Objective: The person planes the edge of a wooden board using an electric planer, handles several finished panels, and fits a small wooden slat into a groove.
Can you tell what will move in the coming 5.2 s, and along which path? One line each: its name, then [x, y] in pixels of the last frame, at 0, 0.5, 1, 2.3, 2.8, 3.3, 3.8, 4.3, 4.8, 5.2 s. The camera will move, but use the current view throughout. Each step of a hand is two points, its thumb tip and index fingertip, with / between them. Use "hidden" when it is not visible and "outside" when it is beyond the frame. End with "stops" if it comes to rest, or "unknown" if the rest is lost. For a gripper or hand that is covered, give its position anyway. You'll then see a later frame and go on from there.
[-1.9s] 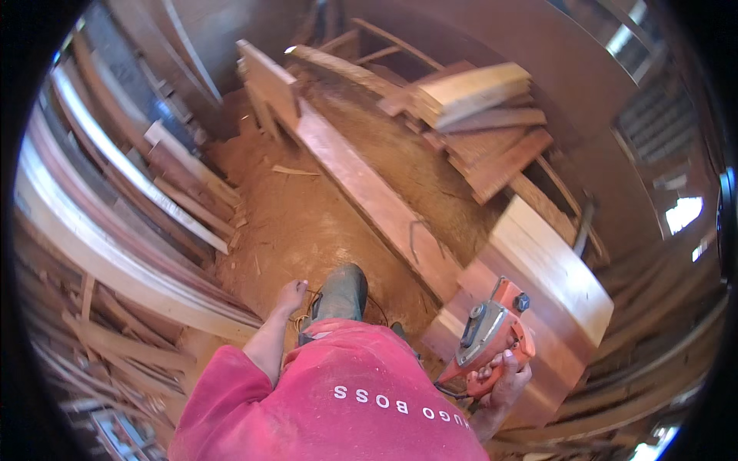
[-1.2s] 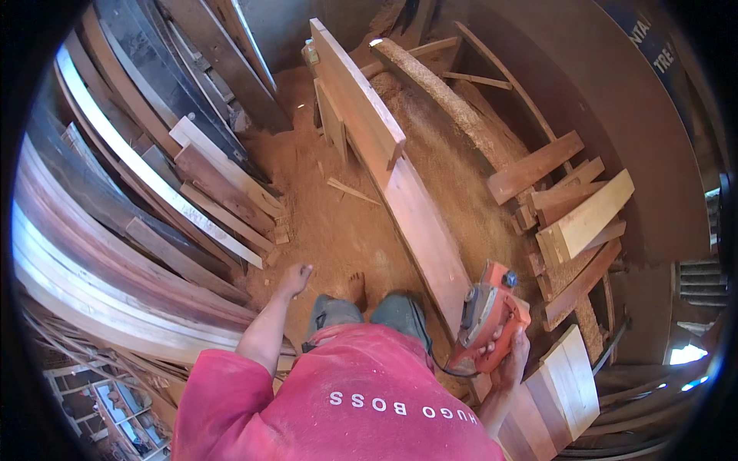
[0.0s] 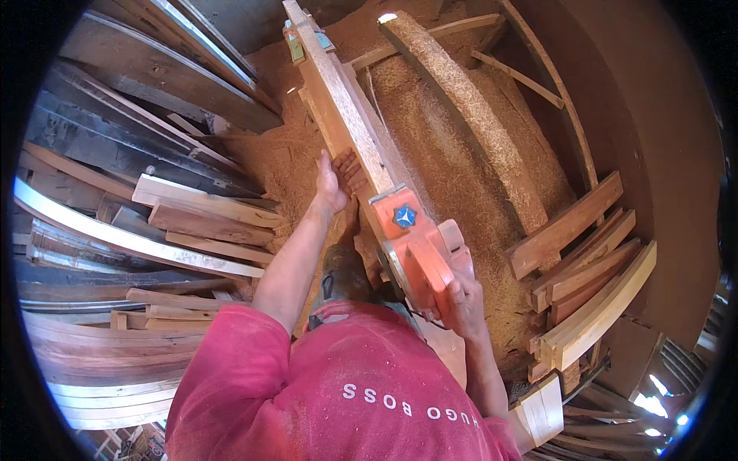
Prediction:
orange electric planer: [421, 256] [400, 216] [351, 127] [413, 237] [371, 163] [358, 116] [327, 79] [312, 36] [425, 263] [426, 267]
reddish wooden board with pale edge: [346, 109] [337, 104] [322, 71] [349, 119] [332, 91] [329, 53] [373, 179] [360, 145] stops
left hand: [323, 150]/[352, 150] [322, 151]/[354, 153] [322, 152]/[356, 152] [333, 45]/[324, 44] [329, 47]/[329, 45] [329, 142]/[325, 142] [386, 272]/[408, 247] [374, 263]/[386, 248] [331, 73]/[327, 51] [339, 80]/[337, 54]
right hand: [454, 279]/[432, 287] [432, 231]/[422, 253] [369, 105]/[372, 135] [437, 261]/[427, 270] [390, 160]/[387, 179] [366, 103]/[366, 134] [335, 60]/[344, 88] outside/[316, 9] [454, 291]/[440, 301] [448, 298]/[436, 301]

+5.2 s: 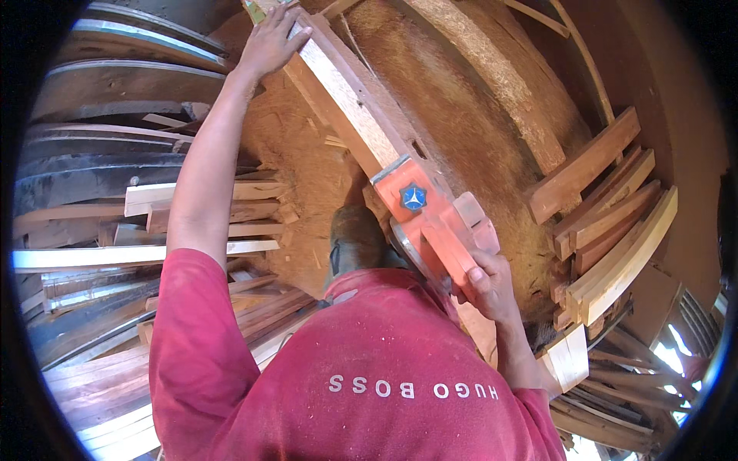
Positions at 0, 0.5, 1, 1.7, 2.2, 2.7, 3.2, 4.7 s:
orange electric planer: [438, 233] [375, 151] [297, 69] [245, 28] outside outside outside [470, 381]
reddish wooden board with pale edge: [343, 98] [324, 76] [304, 47] [282, 23] [351, 110] [330, 74] [320, 61] [392, 165]
left hand: [306, 34]/[298, 7] [308, 35]/[296, 10] [293, 23]/[295, 10] [403, 232]/[420, 205] [402, 233]/[423, 208] [408, 236]/[427, 211] [404, 238]/[426, 213] [296, 73]/[294, 73]
right hand: [467, 268]/[454, 268] [419, 173]/[411, 186] [356, 75]/[365, 99] [317, 36]/[338, 68] outside/[274, 11] outside outside [458, 399]/[470, 385]

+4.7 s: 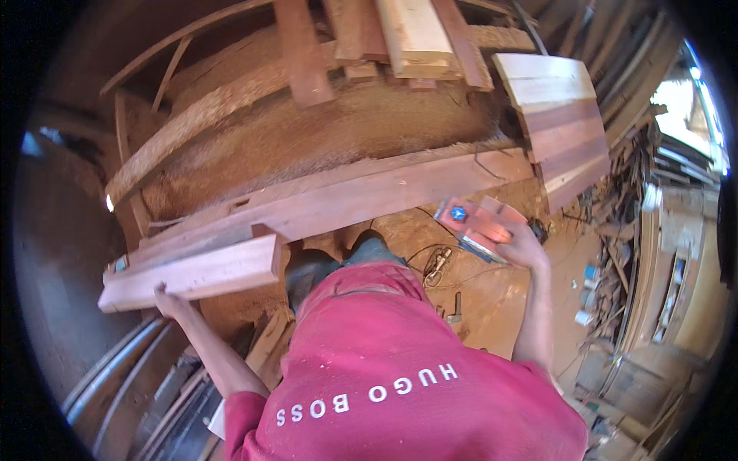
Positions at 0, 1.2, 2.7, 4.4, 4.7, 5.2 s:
orange electric planer: [479, 227] [442, 174] [450, 175] stops
smooth pinkish wooden board: [190, 277] [193, 311] [113, 314] [148, 266] [154, 262] [153, 258]
left hand: [160, 280]/[163, 280] [157, 327]/[158, 324] [103, 360]/[94, 332] [132, 259]/[145, 262] [120, 265]/[134, 263] [121, 260]/[129, 261]
right hand: [502, 247]/[494, 226] [456, 180]/[451, 167] [252, 259]/[249, 207] [258, 242]/[256, 223] [259, 239]/[254, 221] [265, 235]/[260, 220]

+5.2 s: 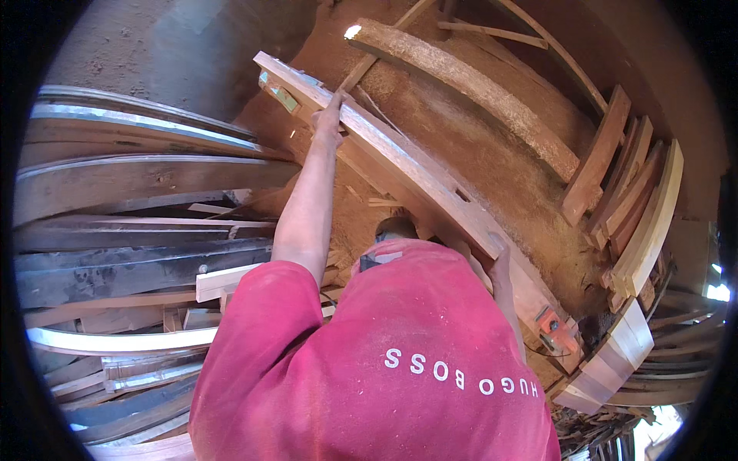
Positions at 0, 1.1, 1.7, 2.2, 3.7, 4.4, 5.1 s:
orange electric planer: [557, 333] [557, 333] [557, 333] [557, 333] [555, 329] [570, 324] [580, 308]
reddish wooden board with pale edge: [386, 179] [386, 179] [386, 179] [386, 179] [386, 179] [353, 133] [359, 127]
smooth pinkish wooden board: [386, 144] [385, 152] [387, 158] [397, 158] [527, 203] stops
left hand: [345, 95]/[340, 102] [337, 96]/[332, 102] [337, 98]/[330, 105] [345, 97]/[338, 97] [472, 238]/[431, 224] [445, 200]/[380, 181] [447, 204]/[379, 185]
right hand: [471, 248]/[480, 237] [471, 252]/[476, 238] [469, 250]/[478, 238] [488, 251]/[494, 239] [566, 351]/[576, 335] [567, 338]/[575, 323] [599, 316]/[595, 310]

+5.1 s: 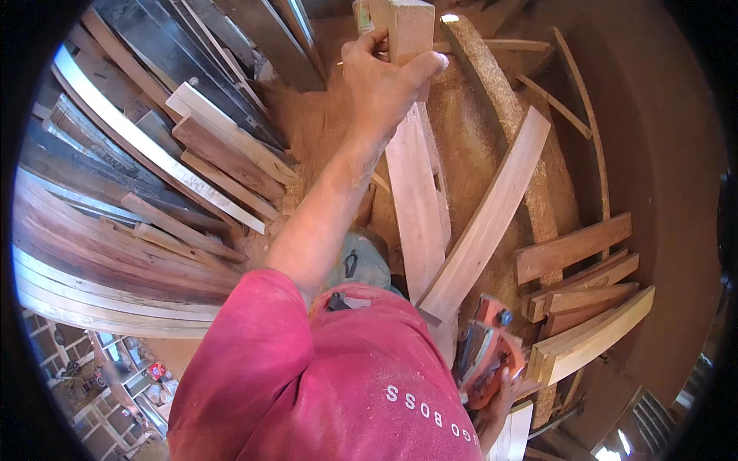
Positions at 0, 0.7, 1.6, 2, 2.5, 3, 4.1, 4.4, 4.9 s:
orange electric planer: [489, 352] [448, 238] [416, 162] [398, 80] [381, 24] [399, 104] [405, 125] [397, 75] [384, 18]
reddish wooden board with pale edge: [406, 32] [394, 135] [391, 112] [386, 72] [395, 147] [384, 88] stops
left hand: [437, 65]/[393, 42] [408, 218]/[395, 185] [405, 213]/[407, 183] [403, 224]/[399, 183] [398, 222]/[395, 184] [363, 266]/[371, 260] [352, 224]/[358, 220] [352, 198]/[358, 193] [357, 159]/[359, 156]
right hand: [506, 370]/[503, 365] [484, 265]/[454, 270] [429, 176]/[421, 193] [412, 82]/[407, 103] [393, 13]/[392, 33] [414, 97]/[409, 114] [414, 131]/[407, 152] [404, 77]/[401, 94] [394, 21]/[392, 34]

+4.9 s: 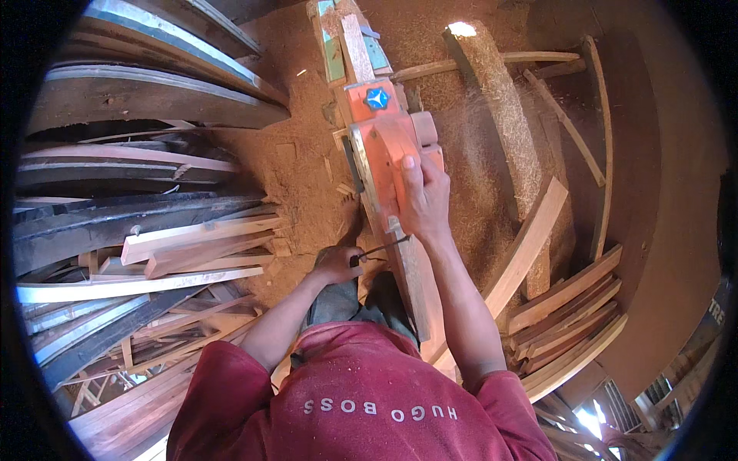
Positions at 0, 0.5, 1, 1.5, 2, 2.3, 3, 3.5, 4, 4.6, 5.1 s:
orange electric planer: [387, 150] [358, 64] [352, 54] [406, 220] [429, 339] [445, 374] [483, 380] [481, 382] [480, 381] [434, 357] [434, 352]
reddish wooden board with pale edge: [398, 248] [398, 248] [398, 248] [398, 248] [398, 248] [398, 236] [442, 281] [460, 277] [414, 279] [388, 227] [391, 230]
left hand: [359, 271]/[360, 261] [357, 251]/[358, 243] [352, 250]/[352, 238] [351, 297]/[351, 289] [363, 322]/[367, 315] [404, 318]/[395, 298] [472, 411]/[439, 387] [477, 415]/[456, 391] [441, 353]/[423, 328] [406, 309]/[401, 296] [410, 315]/[406, 299]
right hand: [408, 156]/[399, 158] [368, 33]/[367, 50] outside/[359, 1] [413, 199]/[406, 202] [435, 348]/[435, 327] [455, 394]/[447, 385] [497, 400]/[483, 395] [499, 404]/[486, 390] [501, 405]/[485, 391] [455, 381]/[436, 371] [452, 378]/[436, 370]

